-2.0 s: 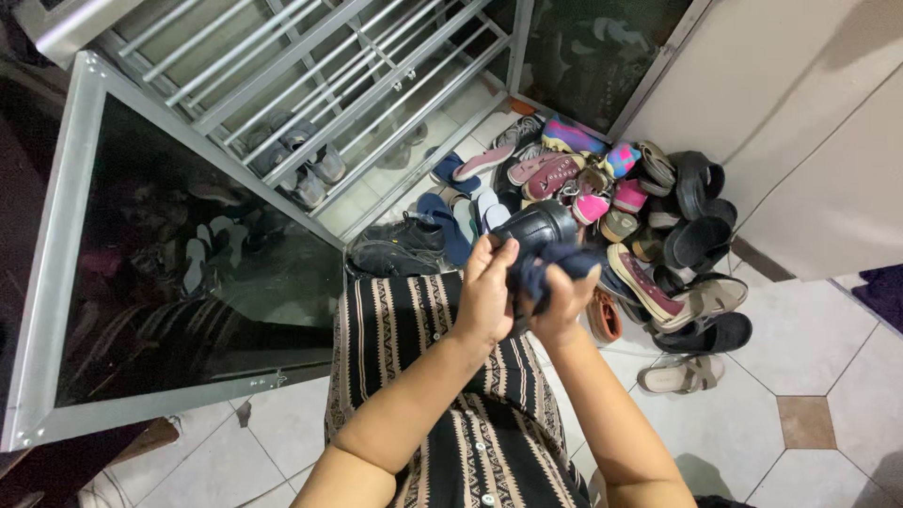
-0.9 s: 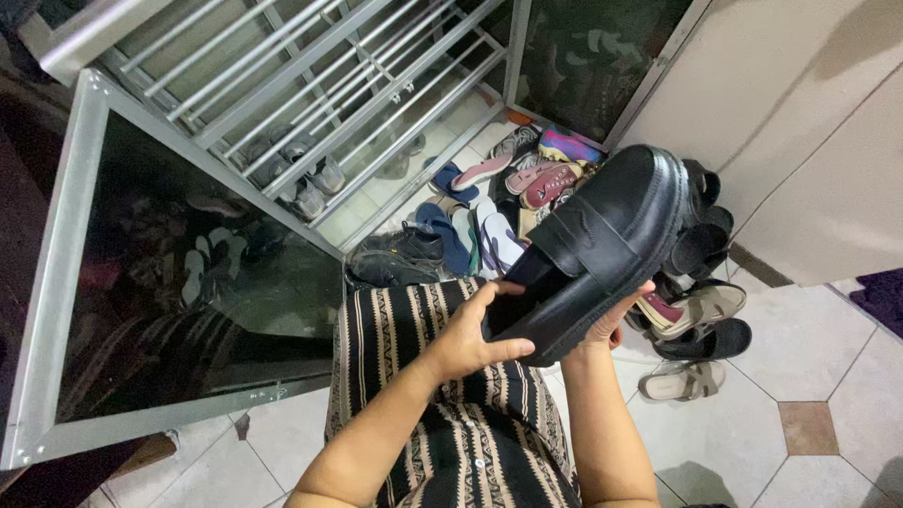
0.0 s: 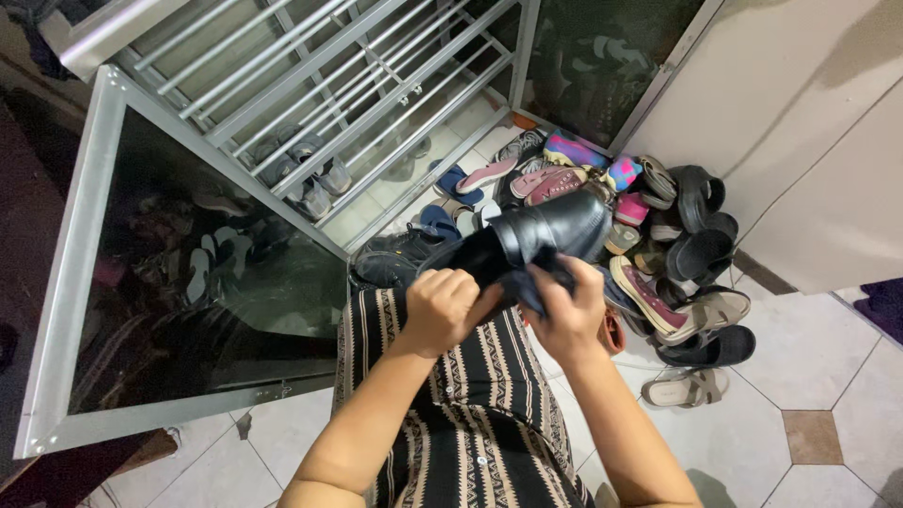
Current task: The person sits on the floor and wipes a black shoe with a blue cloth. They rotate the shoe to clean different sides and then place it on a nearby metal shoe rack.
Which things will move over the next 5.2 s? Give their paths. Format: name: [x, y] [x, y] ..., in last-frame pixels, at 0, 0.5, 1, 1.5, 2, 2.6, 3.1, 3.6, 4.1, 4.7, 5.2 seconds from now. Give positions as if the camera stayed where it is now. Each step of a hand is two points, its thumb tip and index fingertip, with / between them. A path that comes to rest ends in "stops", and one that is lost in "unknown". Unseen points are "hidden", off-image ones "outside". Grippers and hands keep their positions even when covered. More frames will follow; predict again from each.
black leather loafer: [519, 244] [521, 242] [509, 256] [532, 269] [554, 271] [570, 281] [538, 266] [539, 271] [537, 270] stops
dark blue cloth: [536, 282] [536, 270] [561, 223] [591, 237] [658, 262] [682, 291] [599, 238] [595, 241] [557, 270] [550, 263] [569, 251]
left hand: [500, 287]/[470, 303] [508, 291]/[479, 304] [505, 295]/[470, 312] [517, 306]/[477, 324] [536, 309]/[507, 311] [550, 270]/[555, 272] [529, 274]/[534, 272] [535, 275]/[538, 274] [534, 276]/[538, 270] [532, 274]/[532, 276] [528, 274]/[531, 275]
right hand: [540, 293]/[553, 274] [536, 279]/[550, 263] [549, 241]/[565, 229] [581, 243]/[596, 233] [630, 264]/[642, 249] [639, 284]/[693, 276] [575, 255]/[590, 236] [582, 253]/[593, 235] [558, 266]/[570, 249] [553, 270]/[563, 252] [567, 258]/[578, 242]

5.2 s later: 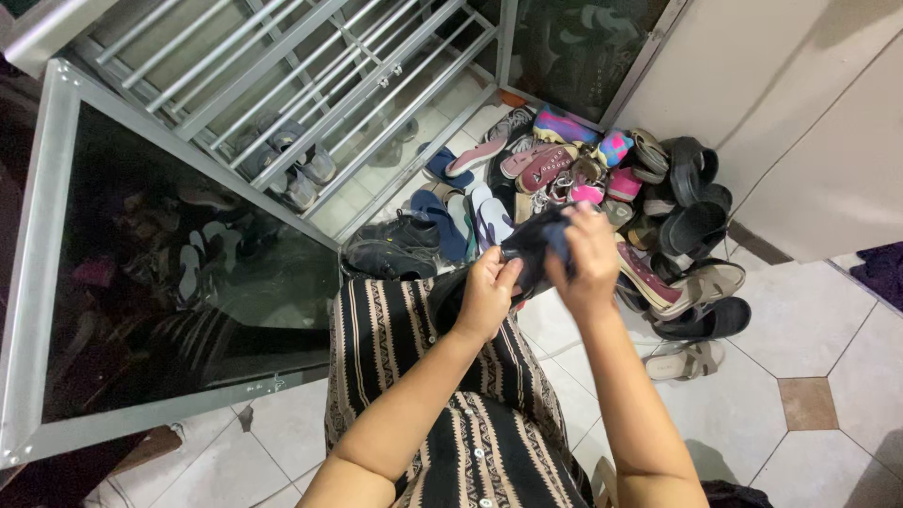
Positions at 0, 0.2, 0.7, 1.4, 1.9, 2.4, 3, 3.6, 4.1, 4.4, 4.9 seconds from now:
black leather loafer: [522, 254] [529, 257] [526, 256] [508, 257] [507, 260] [506, 257] [506, 263] [497, 267] stops
dark blue cloth: [559, 238] [577, 228] [580, 219] [525, 260] [522, 268] [525, 267] [565, 244] [590, 224] [569, 234] [523, 257] [533, 257]
left hand: [519, 264]/[522, 264] [520, 262]/[522, 261] [521, 263]/[522, 265] [512, 263]/[516, 261] [509, 268]/[515, 266] [507, 275]/[514, 268] [517, 269]/[517, 277] [526, 283]/[521, 284] [521, 289]/[519, 280] stops
right hand: [557, 246]/[568, 229] [571, 228]/[582, 214] [570, 225]/[579, 209] [528, 263]/[535, 245] [525, 275]/[536, 258] [530, 275]/[537, 258] [565, 247]/[572, 230] [581, 231]/[592, 212] [566, 237]/[569, 216] [523, 265]/[528, 248] [532, 258]/[541, 247]

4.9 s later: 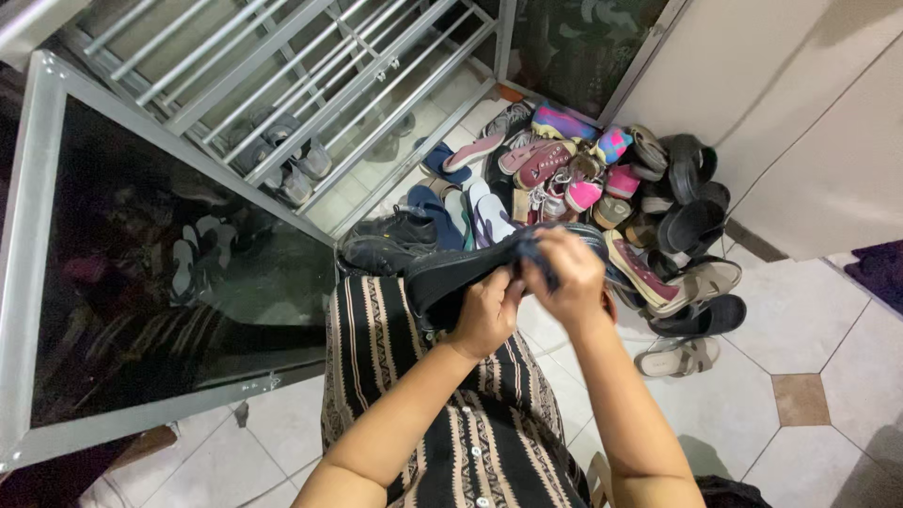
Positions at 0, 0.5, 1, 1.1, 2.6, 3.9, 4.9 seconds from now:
black leather loafer: [491, 262] [494, 262] [496, 261] [496, 261] [523, 243] [519, 234] [516, 244]
dark blue cloth: [533, 255] [552, 249] [559, 237] [572, 230] [585, 240] [538, 283] [552, 257]
left hand: [518, 281]/[520, 273] [520, 280]/[517, 282] [518, 279]/[514, 284] [518, 279]/[516, 283] [501, 251]/[506, 258] [486, 241]/[493, 249] [498, 256]/[504, 260]
right hand: [532, 256]/[541, 245] [546, 246]/[555, 238] [549, 237]/[557, 226] [561, 225]/[570, 217] [572, 237]/[594, 223] [529, 276]/[545, 260] [539, 255]/[556, 238]

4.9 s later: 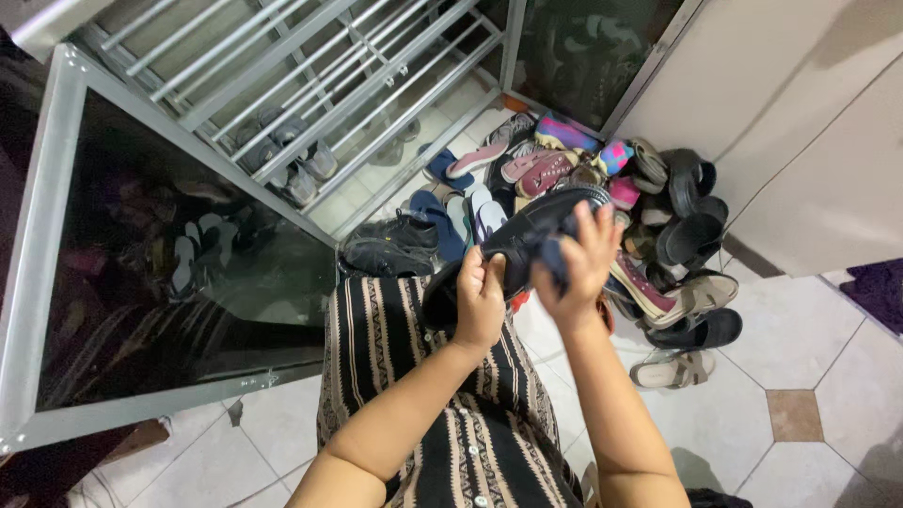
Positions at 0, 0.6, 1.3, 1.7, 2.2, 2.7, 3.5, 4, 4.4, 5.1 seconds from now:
black leather loafer: [519, 244] [507, 248] [487, 248] [489, 248] [487, 249] [507, 248] [511, 232] [515, 227] [523, 231] [515, 232]
dark blue cloth: [555, 257] [580, 222] [539, 249] [538, 246] [529, 243] [545, 249] [530, 271] [538, 264] [590, 222] [521, 276]
left hand: [501, 256]/[507, 260] [510, 258]/[510, 263] [516, 260]/[513, 261] [517, 264]/[519, 253] [518, 270]/[517, 267] [506, 252]/[506, 254] [485, 240]/[493, 239] [485, 237]/[492, 229] [491, 243]/[498, 239] [483, 239]/[487, 244]
right hand: [542, 255]/[559, 238] [565, 225]/[574, 209] [534, 252]/[539, 231] [534, 246]/[537, 228] [526, 249]/[531, 231] [542, 247]/[549, 223] [527, 261]/[537, 245] [533, 259]/[549, 242] [573, 225]/[599, 210] [518, 266]/[529, 250]

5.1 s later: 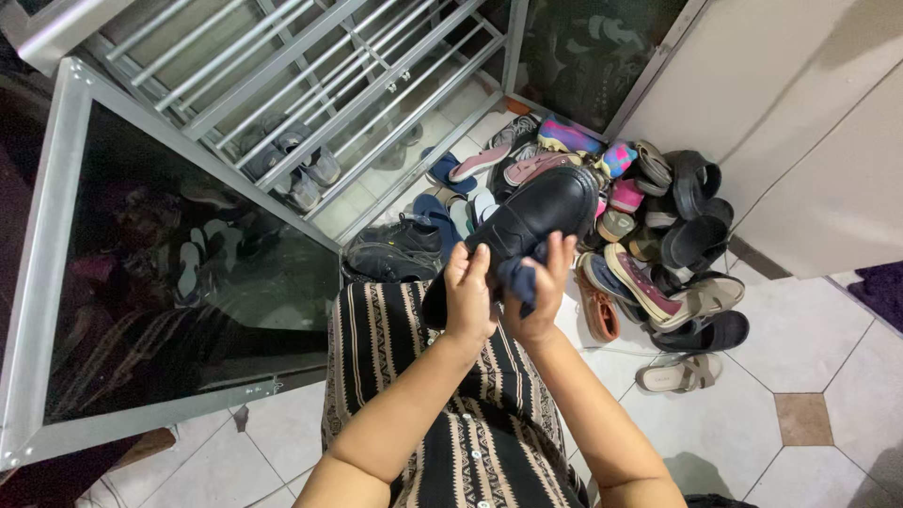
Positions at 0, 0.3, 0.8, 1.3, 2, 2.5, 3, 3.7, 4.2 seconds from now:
black leather loafer: [516, 234] [520, 246] [507, 244] [505, 252] [495, 254] [498, 247] [500, 240] [463, 202] [461, 214]
dark blue cloth: [522, 278] [590, 214] [583, 211] [563, 217] [510, 254] [519, 261] [506, 272] [502, 260] [493, 285]
left hand: [484, 242]/[488, 246] [491, 254]/[498, 253] [497, 255]/[497, 257] [504, 257]/[505, 259] [501, 255]/[503, 252] [493, 251]/[498, 254] [479, 247]/[483, 245] [425, 219]/[433, 211] [451, 234]/[454, 230]
right hand: [519, 268]/[530, 252] [574, 218]/[594, 198] [571, 216]/[584, 197] [558, 220]/[569, 201] [514, 257]/[520, 234] [523, 258]/[531, 236] [511, 271]/[519, 249] [495, 269]/[500, 250] [475, 297]/[496, 261]

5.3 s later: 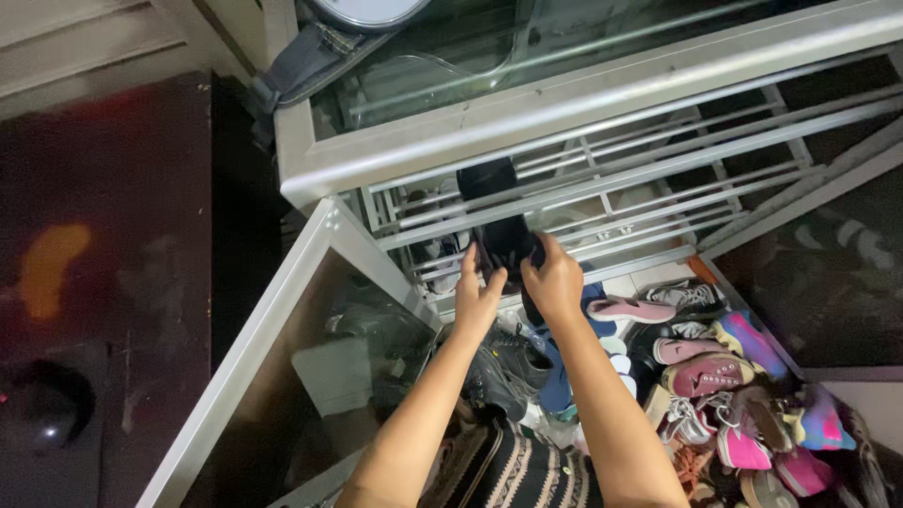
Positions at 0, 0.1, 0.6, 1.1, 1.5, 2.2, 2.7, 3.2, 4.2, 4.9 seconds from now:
black leather loafer: [497, 223] [496, 222] [505, 217] [234, 345] stops
dark blue cloth: [533, 282] [527, 277] [517, 274] [483, 223] [522, 236] [561, 265] [581, 249] [580, 292] [586, 363] [635, 331]
black leather loafer: [645, 353] [645, 353] [645, 353] [645, 353] [645, 353] [645, 353] [634, 198] [617, 237] [635, 289] [709, 310]
left hand: [502, 271]/[474, 244] [497, 258]/[472, 236] [491, 250]/[468, 233] [428, 240]/[391, 220] [478, 250]/[466, 229] [548, 272]/[541, 257] [572, 289]/[563, 271] [549, 278]/[539, 259] [570, 338]/[526, 276] [564, 308]/[567, 253]
right hand: [527, 260]/[537, 233] [521, 249]/[534, 225] [513, 234]/[528, 215] [477, 226]/[489, 206] [519, 233]/[527, 218] [573, 242]/[572, 235] [599, 222]/[592, 220] [606, 266]/[591, 260] [601, 324]/[581, 302] [608, 319]/[653, 272]

